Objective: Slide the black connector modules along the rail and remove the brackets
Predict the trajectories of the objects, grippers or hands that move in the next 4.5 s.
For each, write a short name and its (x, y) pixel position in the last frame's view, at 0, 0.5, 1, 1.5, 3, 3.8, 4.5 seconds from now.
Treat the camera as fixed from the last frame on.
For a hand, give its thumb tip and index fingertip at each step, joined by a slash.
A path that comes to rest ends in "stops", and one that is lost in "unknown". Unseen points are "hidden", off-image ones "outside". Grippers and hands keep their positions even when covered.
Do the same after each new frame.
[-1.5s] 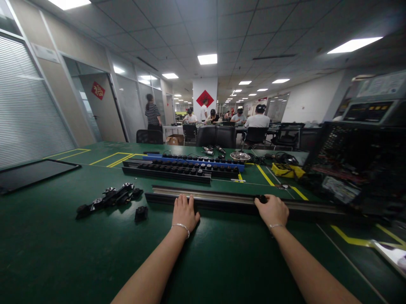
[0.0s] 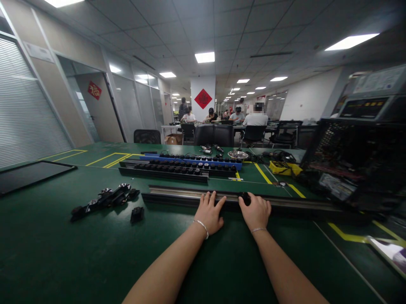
black connector module: (246, 198) (238, 198) (231, 196) (229, 196) (211, 194) (210, 194) (201, 193)
left hand: (222, 220)/(225, 197) (233, 220)/(233, 196) (237, 218)/(237, 194) (236, 214)/(236, 197) (212, 205)/(216, 196) (212, 209)/(216, 196) (204, 207)/(208, 194)
right hand: (241, 198)/(247, 194) (238, 201)/(239, 194) (241, 205)/(240, 192) (242, 207)/(237, 198) (202, 228)/(191, 220) (194, 238)/(181, 230) (233, 203)/(235, 193)

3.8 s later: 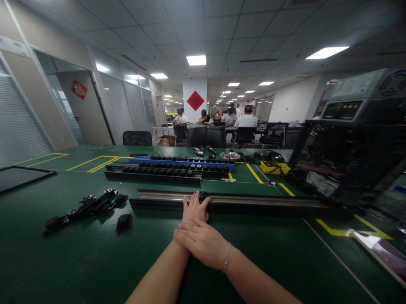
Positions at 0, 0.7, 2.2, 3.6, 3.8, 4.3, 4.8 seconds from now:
black connector module: (203, 196) (194, 196) (187, 196) (177, 195) (176, 194) (173, 193) (173, 194)
left hand: (205, 212)/(209, 198) (197, 210)/(201, 197) (197, 204)/(194, 195) (186, 200)/(183, 194) (184, 199)/(181, 194) (181, 197)/(179, 195) (181, 196)/(179, 196)
right hand: (185, 245)/(171, 236) (226, 204)/(227, 194) (234, 212)/(232, 197) (242, 207)/(241, 200) stops

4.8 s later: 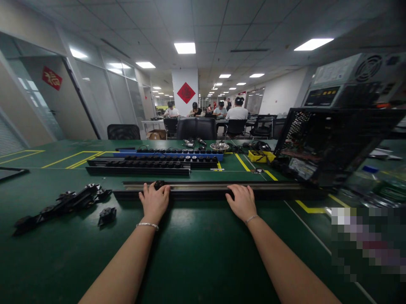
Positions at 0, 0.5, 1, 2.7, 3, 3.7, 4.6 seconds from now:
black connector module: (159, 185) (159, 187) (148, 186) hidden (104, 191) stops
left hand: (168, 187)/(167, 188) (168, 188)/(167, 189) (157, 186)/(154, 188) unknown
right hand: (228, 194)/(227, 189) (228, 193)/(227, 190) (227, 193)/(227, 190) (228, 193)/(227, 192) (228, 193)/(227, 192) (226, 192)/(226, 192) (303, 184)/(313, 185)

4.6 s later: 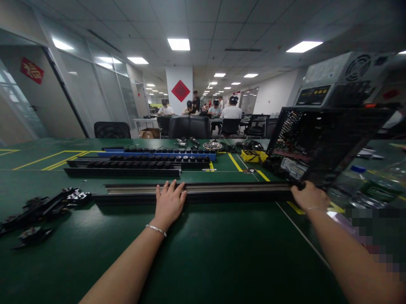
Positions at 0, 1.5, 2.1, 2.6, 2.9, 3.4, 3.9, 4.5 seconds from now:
black connector module: (300, 185) (283, 189) (273, 187) (258, 186) (249, 186) (237, 187) (226, 187) (216, 186)
left hand: (185, 193)/(183, 184) (186, 192)/(184, 184) (185, 193)/(185, 183) (185, 193)/(184, 184) (185, 193)/(185, 184) (185, 193)/(184, 184) (186, 193)/(184, 183) (195, 198)/(194, 184)
right hand: (294, 184)/(303, 185) (285, 193)/(286, 185) (276, 194)/(273, 184) (266, 194)/(262, 182) (257, 194)/(253, 183) (248, 196)/(241, 185) (239, 199)/(230, 187) (231, 203)/(221, 186)

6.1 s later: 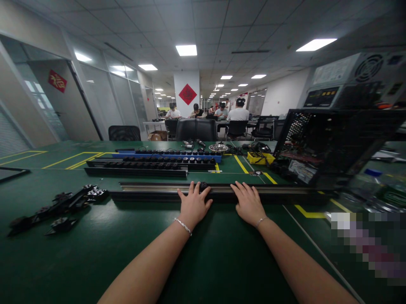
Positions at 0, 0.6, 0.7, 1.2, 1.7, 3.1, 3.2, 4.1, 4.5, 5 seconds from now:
black connector module: (203, 187) (188, 186) (186, 187) (173, 186) (155, 185) (120, 177) (119, 177) hidden hidden hidden
short black rail filled with connector modules: (136, 169) (136, 169) (136, 169) (136, 169) (136, 169) (136, 169) (136, 169) (139, 168) (148, 167) (158, 167)
left hand: (212, 199)/(210, 187) (197, 198)/(195, 187) (195, 198)/(193, 187) (181, 197)/(180, 187) (165, 195)/(163, 187) (129, 183)/(129, 179) (128, 183)/(128, 179) (109, 185)/(110, 186) (119, 178)/(115, 170) (113, 177)/(109, 168)
right hand: (241, 203)/(231, 186) (241, 203)/(232, 186) (241, 203)/(232, 186) (240, 202)/(232, 186) (232, 196)/(231, 188) (221, 183)/(220, 176) (220, 182)/(220, 175) (183, 174)/(185, 173) (181, 168)/(181, 169) (197, 167)/(195, 169)

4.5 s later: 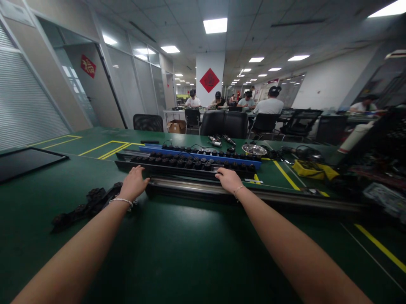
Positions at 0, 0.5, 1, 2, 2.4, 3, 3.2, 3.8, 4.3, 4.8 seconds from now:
short black rail filled with connector modules: (178, 169) (189, 171) (198, 173) (274, 235) (281, 229) (290, 237) (297, 241) stops
black connector module: hidden hidden hidden (247, 226) (247, 226) (247, 226) (247, 226) (244, 225) (244, 227) (236, 227)
left hand: (148, 178)/(143, 169) (142, 175)/(137, 165) (151, 168)/(153, 163) (196, 227)/(200, 223) (208, 223)/(219, 218) (220, 231)/(226, 224) (231, 225)/(227, 212) (237, 222)/(236, 209) (238, 223)/(238, 210) (229, 220)/(230, 208)
right hand: (217, 175)/(215, 176) (242, 181)/(238, 183) (261, 191)/(256, 191) outside/(392, 249) unknown

